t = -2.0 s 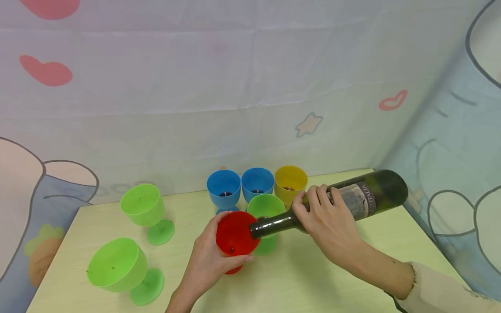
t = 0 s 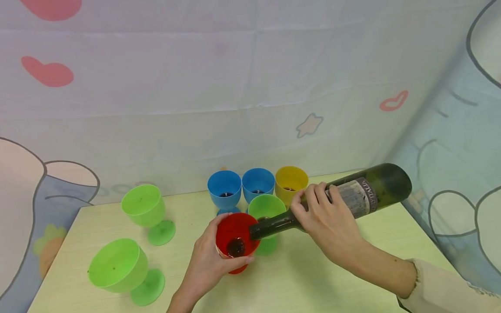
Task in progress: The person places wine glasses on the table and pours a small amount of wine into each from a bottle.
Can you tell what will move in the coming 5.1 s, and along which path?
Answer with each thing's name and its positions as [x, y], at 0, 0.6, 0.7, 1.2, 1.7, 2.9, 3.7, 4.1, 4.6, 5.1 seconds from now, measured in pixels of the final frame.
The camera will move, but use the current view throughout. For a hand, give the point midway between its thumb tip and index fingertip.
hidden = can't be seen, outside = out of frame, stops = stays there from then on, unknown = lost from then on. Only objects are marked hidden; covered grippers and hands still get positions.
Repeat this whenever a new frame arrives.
dark green wine bottle: [346, 199] [346, 200] [346, 200] [342, 211] [339, 220] [338, 218] [345, 215] [348, 215] stops
red plastic goblet: [236, 242] [237, 242] [237, 241] [237, 242] [235, 242] [229, 228] stops
left hand: [242, 228] [242, 228] [242, 227] [242, 229] [239, 228] [229, 213] [229, 210] [228, 209] [227, 209] [210, 215]
right hand: [302, 202] [302, 203] [303, 203] [304, 205] [305, 217] [329, 215] [334, 205] [337, 203] stops

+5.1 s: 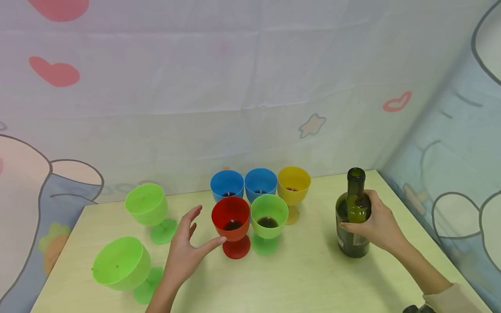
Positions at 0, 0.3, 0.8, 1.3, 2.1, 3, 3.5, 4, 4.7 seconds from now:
green plastic goblet: [128, 269] [128, 269] [128, 269] [128, 269] [128, 269] [129, 268] [137, 264] [156, 259] [199, 255]
left hand: [213, 216] [203, 220] [178, 223] [145, 228] [120, 246] [124, 248] [134, 242] [156, 238] [202, 235]

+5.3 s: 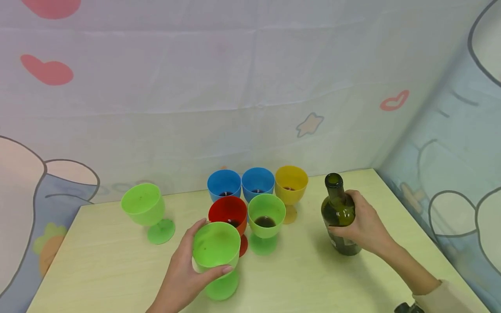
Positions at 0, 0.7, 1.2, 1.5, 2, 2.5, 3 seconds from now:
dark green wine bottle: [340, 217] [334, 224] [338, 224] [342, 221] [344, 216] [348, 211] hidden
green plastic goblet: [217, 256] [236, 259] [247, 257] [248, 256] [251, 258] [250, 260] hidden
left hand: [218, 235] [239, 239] [249, 240] [251, 240] stops
right hand: [329, 208] [315, 220] [313, 223] [312, 221] [312, 212] [314, 212] unknown

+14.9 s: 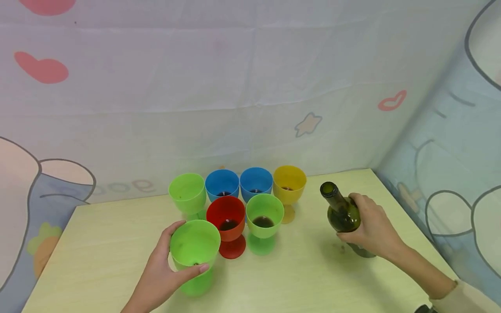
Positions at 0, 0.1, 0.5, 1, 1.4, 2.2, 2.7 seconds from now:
green plastic goblet: [196, 253] [201, 255] [222, 262] [240, 264] [249, 263] [253, 262] hidden
left hand: [197, 236] [204, 239] [226, 247] [243, 250] [252, 251] [255, 251] unknown
right hand: [336, 212] [334, 213] [330, 217] [321, 225] [316, 225] [318, 212] unknown

